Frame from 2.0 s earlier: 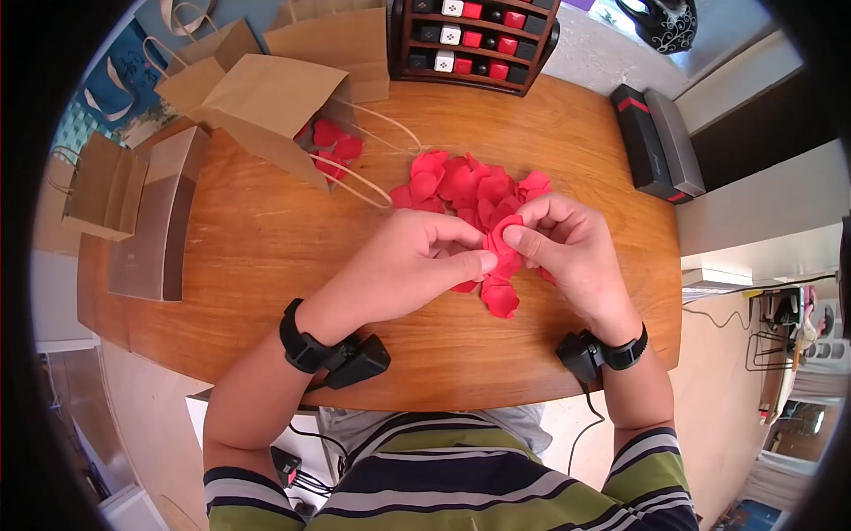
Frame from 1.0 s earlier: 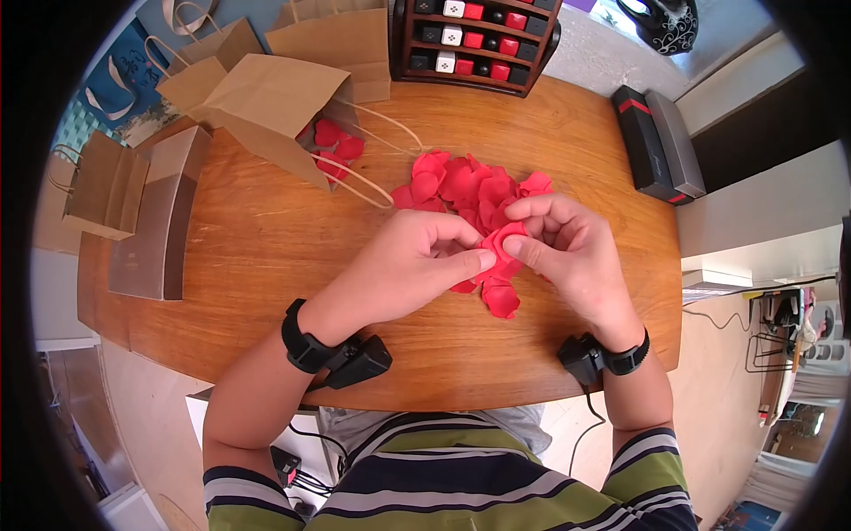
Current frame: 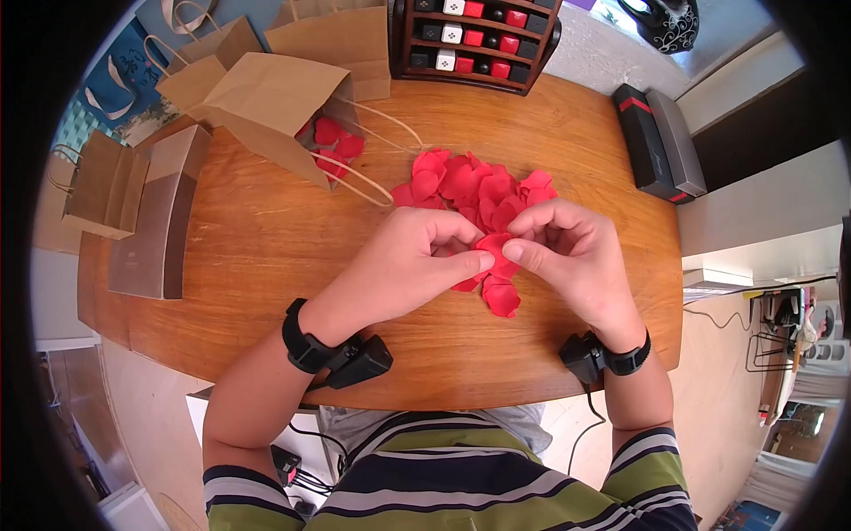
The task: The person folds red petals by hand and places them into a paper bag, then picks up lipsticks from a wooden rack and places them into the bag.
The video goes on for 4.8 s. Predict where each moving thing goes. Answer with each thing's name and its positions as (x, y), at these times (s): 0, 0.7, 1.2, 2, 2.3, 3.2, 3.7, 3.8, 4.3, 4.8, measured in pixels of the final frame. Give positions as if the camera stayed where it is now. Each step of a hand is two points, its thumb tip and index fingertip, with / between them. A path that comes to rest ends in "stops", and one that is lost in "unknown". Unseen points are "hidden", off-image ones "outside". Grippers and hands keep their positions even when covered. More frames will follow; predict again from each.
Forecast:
bunch of red fabric petals: (496, 252) (483, 247) (478, 243) (479, 244) (480, 244) (488, 251) (485, 253) (485, 251) stops
left hand: (491, 262)/(487, 258) (480, 246)/(475, 251) (481, 241)/(479, 245) unknown
right hand: (508, 241)/(512, 235) (563, 195)/(558, 197) (532, 245)/(537, 222) (532, 255)/(528, 232) (531, 255)/(527, 231) (515, 248)/(513, 241) (504, 242)/(503, 239) (510, 237)/(505, 235) (517, 247)/(512, 251) (541, 225)/(535, 230)

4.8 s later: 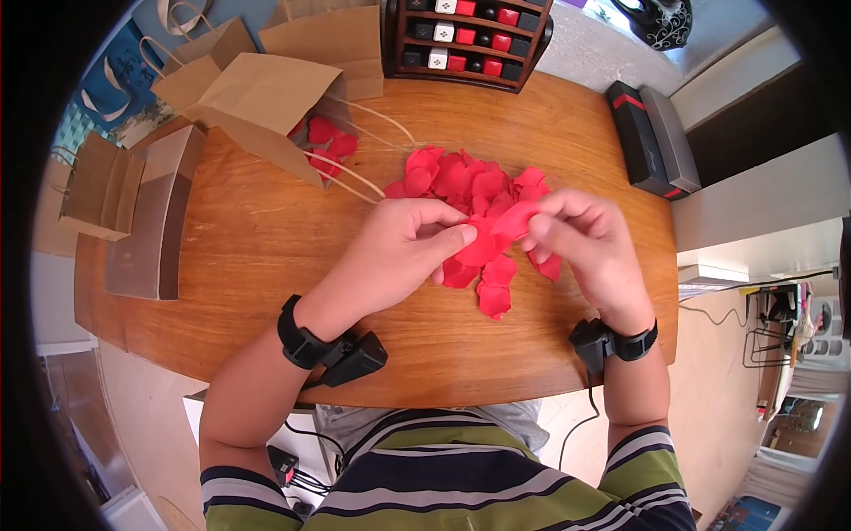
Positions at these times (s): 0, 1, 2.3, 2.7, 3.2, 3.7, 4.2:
right hand: (533, 220)/(528, 225) (498, 250)/(494, 249) (500, 243)/(501, 247) (528, 217)/(524, 224) (512, 228)/(508, 234) stops

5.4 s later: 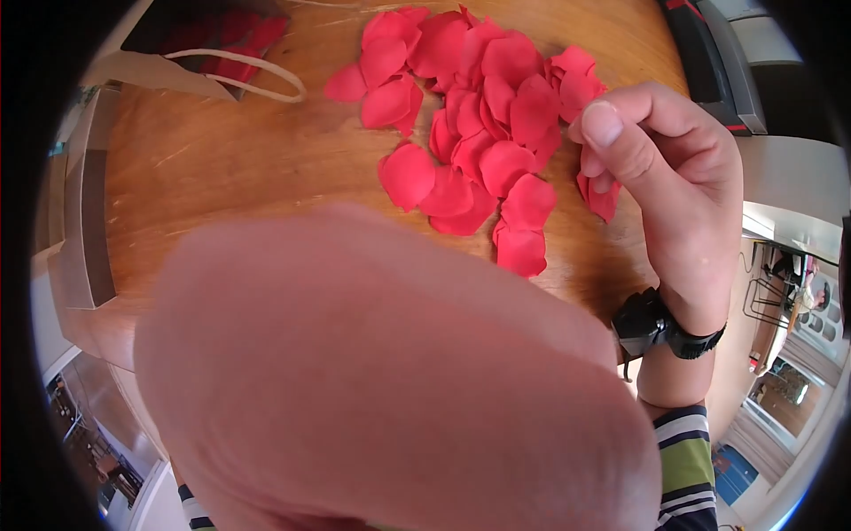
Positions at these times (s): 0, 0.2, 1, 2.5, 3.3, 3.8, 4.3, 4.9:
bunch of red fabric petals: hidden hidden hidden (271, 46) (210, 57) hidden hidden hidden
bunch of red fabric petals: hidden hidden hidden hidden hidden hidden (624, 202) (641, 197)
left hand: outside outside/(581, 526) (515, 530)/(595, 473) (498, 228)/(488, 243) (488, 290)/(479, 260) (486, 291)/(478, 259) (508, 260)/(496, 239) (499, 141)/(498, 146)
right hand: (594, 108)/(580, 131) (600, 104)/(586, 131) (621, 101)/(592, 132) outside (211, 28)/(243, 15) (149, 28)/(186, 51) (615, 61)/(617, 67) (615, 200)/(606, 147)

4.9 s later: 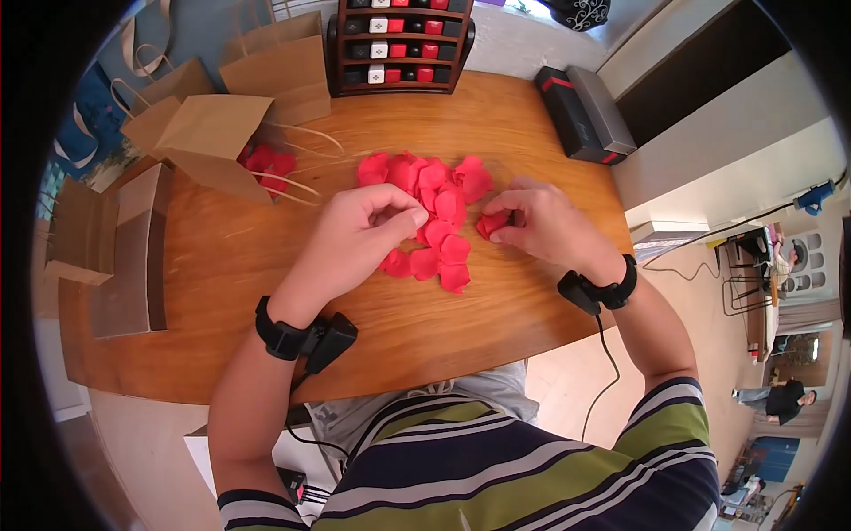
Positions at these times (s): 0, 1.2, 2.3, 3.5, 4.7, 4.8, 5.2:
bunch of red fabric petals: (492, 223) (402, 194) (426, 216) (414, 210) (416, 215) (413, 212) (413, 208)
left hand: (421, 216)/(424, 219) (406, 192)/(414, 205) (421, 218)/(428, 210) (415, 210)/(424, 202) (418, 211)/(428, 211) (415, 208)/(425, 209) (414, 207)/(422, 205)
right hand: (501, 236)/(489, 209) (469, 214)/(465, 194) (441, 226)/(449, 223) (467, 252)/(468, 230) (448, 230)/(464, 224) (451, 247)/(464, 234) (462, 271)/(467, 249)

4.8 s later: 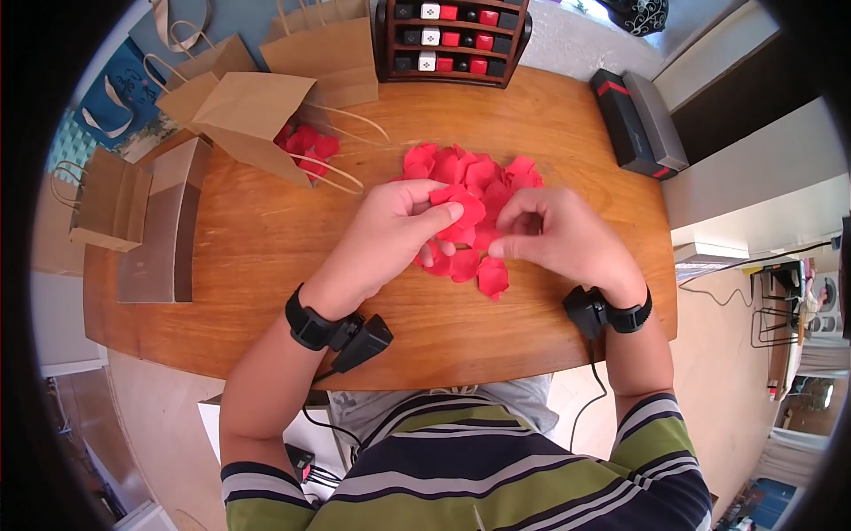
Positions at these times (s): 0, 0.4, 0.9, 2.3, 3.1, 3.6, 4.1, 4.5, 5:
bunch of red fabric petals: (459, 212) (456, 208) (471, 219) (453, 198) (463, 223) (460, 219) (463, 231) (481, 211) (476, 227)
left hand: (461, 207)/(471, 208) (459, 205)/(468, 203) (463, 218)/(478, 213) (453, 193)/(463, 184) (470, 237)/(485, 210) (461, 236)/(472, 181) (463, 236)/(477, 184) (469, 226)/(473, 188) (455, 217)/(467, 183)
right hand: (493, 250)/(508, 238) (502, 276)/(510, 254) (499, 225)/(503, 224) (496, 232)/(502, 229) (482, 226)/(489, 222) (475, 229)/(472, 209) (474, 240)/(473, 236) (490, 210)/(487, 211) (485, 228)/(484, 228)

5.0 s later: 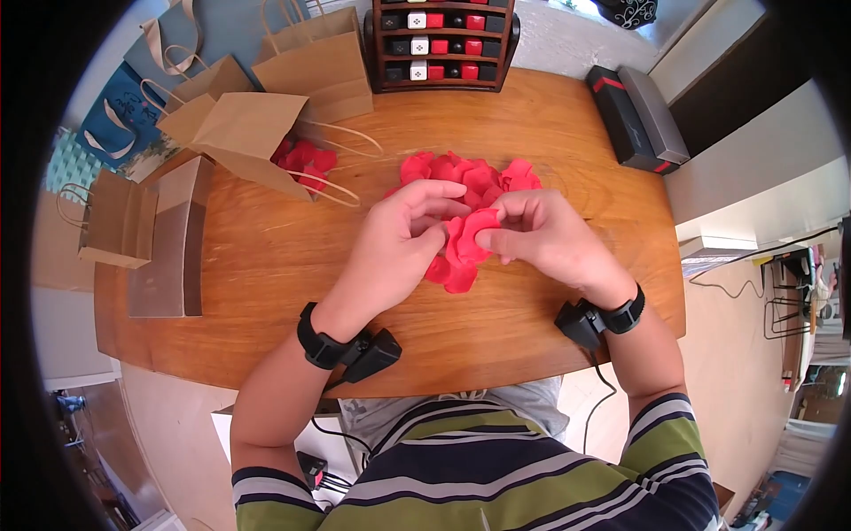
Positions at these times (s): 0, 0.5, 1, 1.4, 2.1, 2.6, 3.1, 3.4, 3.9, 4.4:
bunch of red fabric petals: (472, 234) (474, 232) (475, 226) (490, 191) (316, 169) hidden hidden hidden hidden hidden
left hand: (451, 225)/(462, 190) (460, 237)/(470, 191) (460, 230)/(467, 189) (461, 217)/(465, 211) (480, 276)/(476, 268) (481, 280)/(478, 271) (480, 267)/(474, 263) (463, 220)/(466, 218) (448, 206)/(454, 207) (452, 206)/(458, 210)
right hand: (481, 235)/(480, 234) (479, 239)/(482, 236) (476, 237)/(490, 245) (490, 195)/(491, 198) (325, 158)/(340, 149) (294, 157)/(295, 162) (314, 149)/(317, 141) (500, 124)/(491, 128) (536, 175)/(532, 176) (501, 214)/(500, 189)

